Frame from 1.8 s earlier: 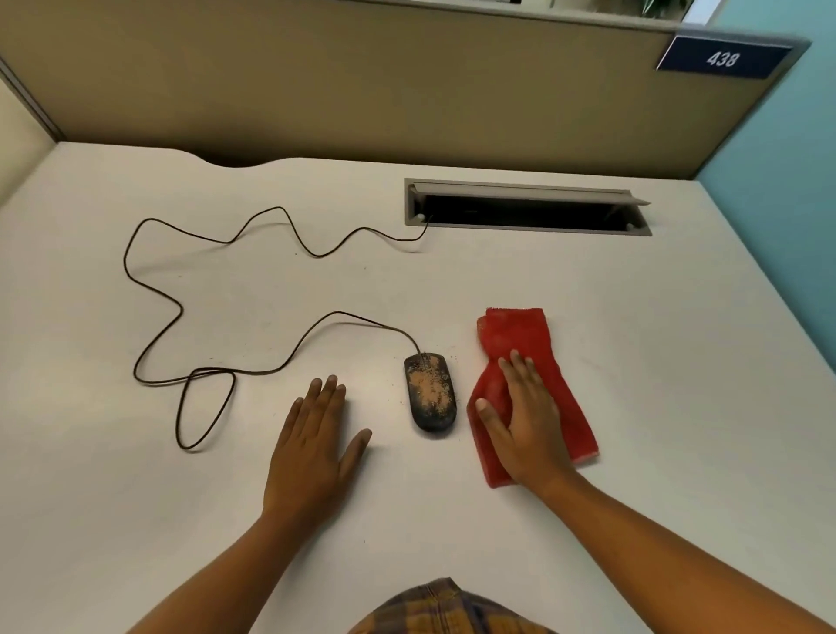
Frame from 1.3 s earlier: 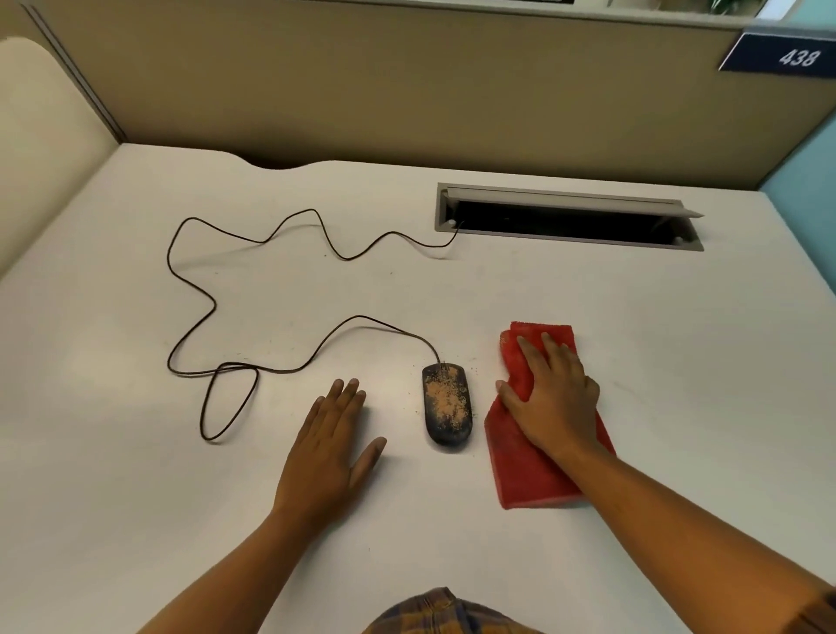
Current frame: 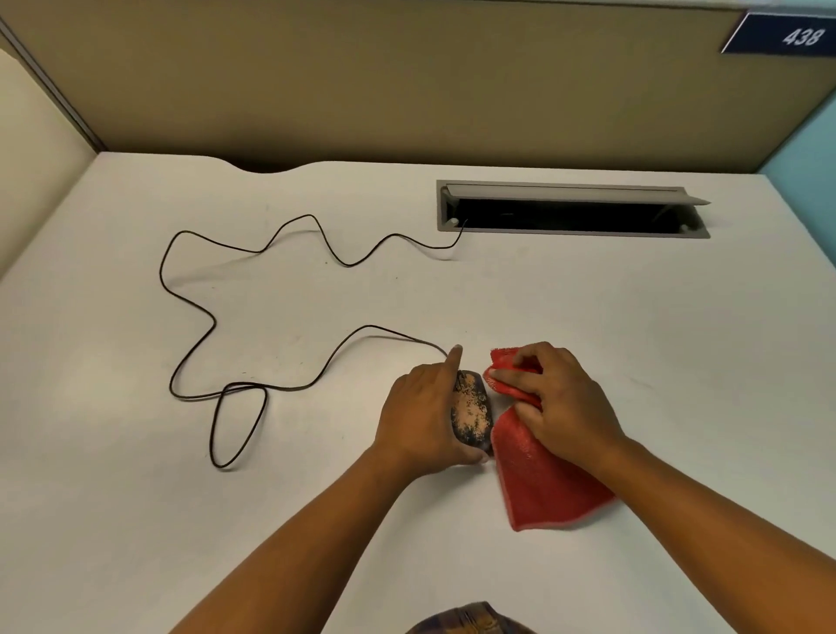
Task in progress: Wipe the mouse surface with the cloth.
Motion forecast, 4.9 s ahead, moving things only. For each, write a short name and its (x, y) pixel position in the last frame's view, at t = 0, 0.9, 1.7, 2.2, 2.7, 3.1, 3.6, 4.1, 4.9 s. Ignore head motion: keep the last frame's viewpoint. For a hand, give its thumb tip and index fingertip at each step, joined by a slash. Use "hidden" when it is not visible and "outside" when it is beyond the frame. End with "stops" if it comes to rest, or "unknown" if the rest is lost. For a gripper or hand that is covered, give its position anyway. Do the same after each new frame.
red cloth: (541, 444) (534, 442) (534, 434) (525, 439) (525, 429) (526, 426) (529, 431) (542, 451) (534, 452)
right hand: (510, 395)/(489, 367) (493, 395)/(474, 373) (498, 383)/(482, 370) (485, 391)/(469, 373) (487, 382)/(471, 367) (490, 382)/(476, 369) (486, 385)/(465, 369) (508, 403)/(481, 382) (498, 400)/(474, 381)

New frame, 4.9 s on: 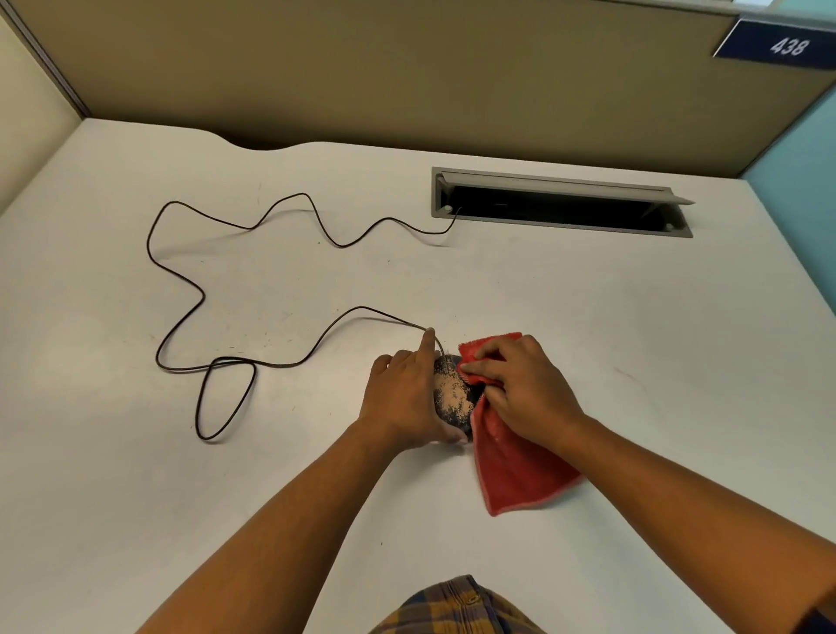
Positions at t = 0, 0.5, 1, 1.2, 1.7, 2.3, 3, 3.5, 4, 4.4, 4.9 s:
red cloth: (517, 431) (524, 443) (518, 438) (530, 454) (512, 433) (525, 444) (524, 458) (525, 460) (513, 444) (521, 467) (527, 471)
left hand: (474, 438)/(431, 325) (474, 438)/(431, 325) (475, 437)/(430, 324) (474, 437)/(431, 324) (474, 437)/(433, 327) (476, 435)/(433, 325) (476, 440)/(435, 329) (473, 441)/(434, 330) (472, 437)/(432, 329) (475, 440)/(434, 328) (457, 442)/(438, 325)
right hand: (485, 381)/(462, 362) (490, 390)/(467, 376) (482, 378)/(456, 359) (493, 401)/(466, 378) (478, 378)/(455, 358) (487, 395)/(464, 373) (487, 417)/(468, 395) (490, 420)/(471, 398) (477, 397)/(458, 379) (485, 424)/(467, 401) (492, 426)/(476, 401)

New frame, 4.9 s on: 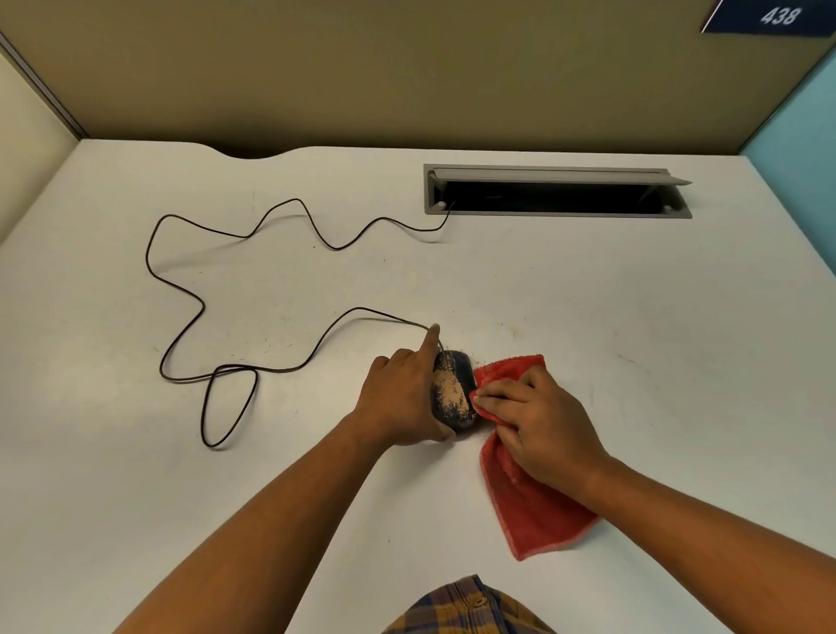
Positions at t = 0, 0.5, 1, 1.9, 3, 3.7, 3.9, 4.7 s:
red cloth: (530, 463) (523, 453) (521, 465) (527, 465) (518, 449) (527, 484) (521, 471) (514, 428)
right hand: (494, 419)/(476, 394) (487, 409)/(469, 390) (486, 424)/(470, 401) (490, 419)/(472, 407) (482, 397)/(457, 383) (488, 438)/(463, 417) (486, 425)/(465, 404) (484, 370)/(457, 354)

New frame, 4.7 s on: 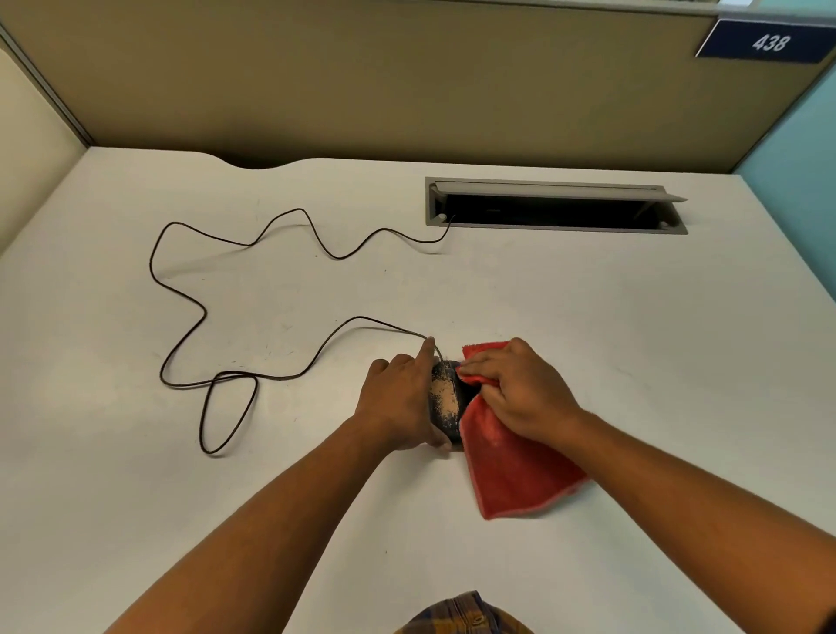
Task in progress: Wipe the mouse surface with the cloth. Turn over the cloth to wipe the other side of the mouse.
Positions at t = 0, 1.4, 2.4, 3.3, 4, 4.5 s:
red cloth: (512, 439) (509, 446) (364, 384) (358, 398) (365, 370) (366, 365)
left hand: (455, 447)/(430, 335) (466, 383)/(429, 337) (386, 387)/(424, 346) (399, 396)/(431, 369) (413, 380)/(447, 354) (414, 374)/(446, 342)
right hand: (483, 380)/(456, 365) (501, 406)/(479, 371) (452, 437)/(459, 350) (440, 452)/(453, 347) stops

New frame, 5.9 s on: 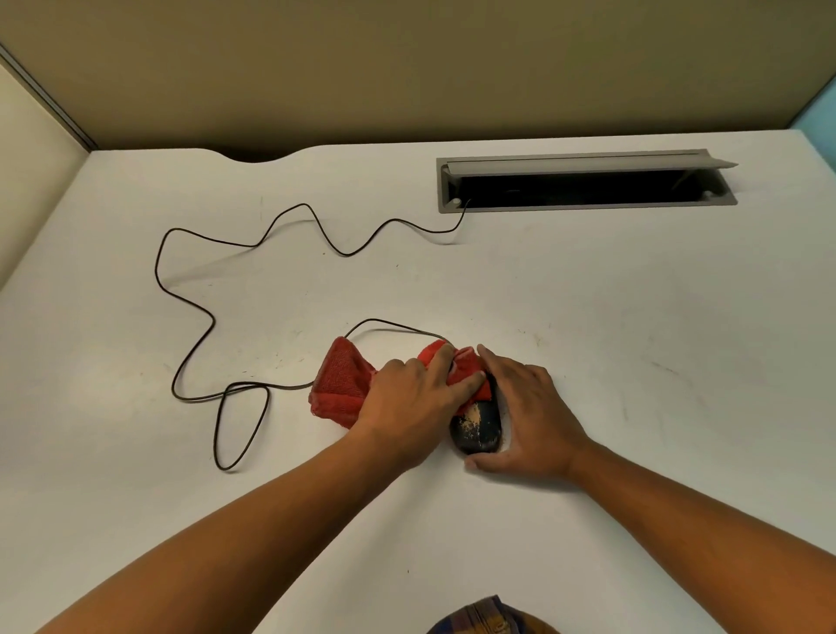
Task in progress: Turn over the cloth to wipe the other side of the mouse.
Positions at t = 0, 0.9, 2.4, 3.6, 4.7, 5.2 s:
red cloth: (389, 382) (376, 400) (392, 431) (398, 436) (409, 466) (411, 433)
black wired mouse: (475, 413) (475, 409) (479, 411) (481, 413) (463, 402) (470, 413)
left hand: (437, 410)/(477, 361) (420, 415)/(459, 364) (439, 429)/(462, 377) (453, 446)/(486, 395) (451, 453)/(463, 394) (442, 413)/(431, 354)
right hand: (458, 460)/(477, 342) (461, 462)/(476, 346) (461, 461)/(473, 347) (458, 459)/(472, 350) (465, 458)/(470, 354) (469, 442)/(487, 337)

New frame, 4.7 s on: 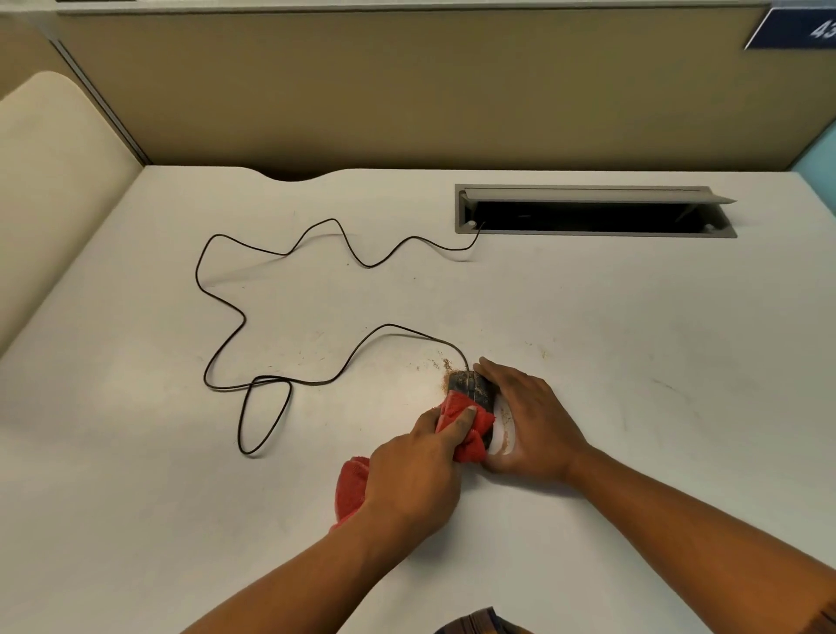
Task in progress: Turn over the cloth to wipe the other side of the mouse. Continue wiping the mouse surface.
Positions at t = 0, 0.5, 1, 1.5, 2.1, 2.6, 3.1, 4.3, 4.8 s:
red cloth: (418, 457) (422, 424) (496, 415) (555, 399) (529, 462) (514, 446) (525, 481) (519, 460) (540, 447)
left hand: (458, 448)/(471, 394) (451, 407)/(444, 353) (464, 338)/(518, 347) (474, 438)/(443, 332) (478, 446)/(449, 321) (476, 438)/(450, 320) (481, 452)/(445, 330) (472, 456)/(435, 335) (479, 454)/(432, 334)
right hand: (470, 456)/(479, 359) (474, 439)/(495, 343) (469, 388)/(479, 312) (544, 382)/(510, 330) (466, 427)/(450, 395) (456, 378)/(452, 376) (470, 435)/(460, 412) (474, 395)/(468, 381) (491, 381)/(479, 377)

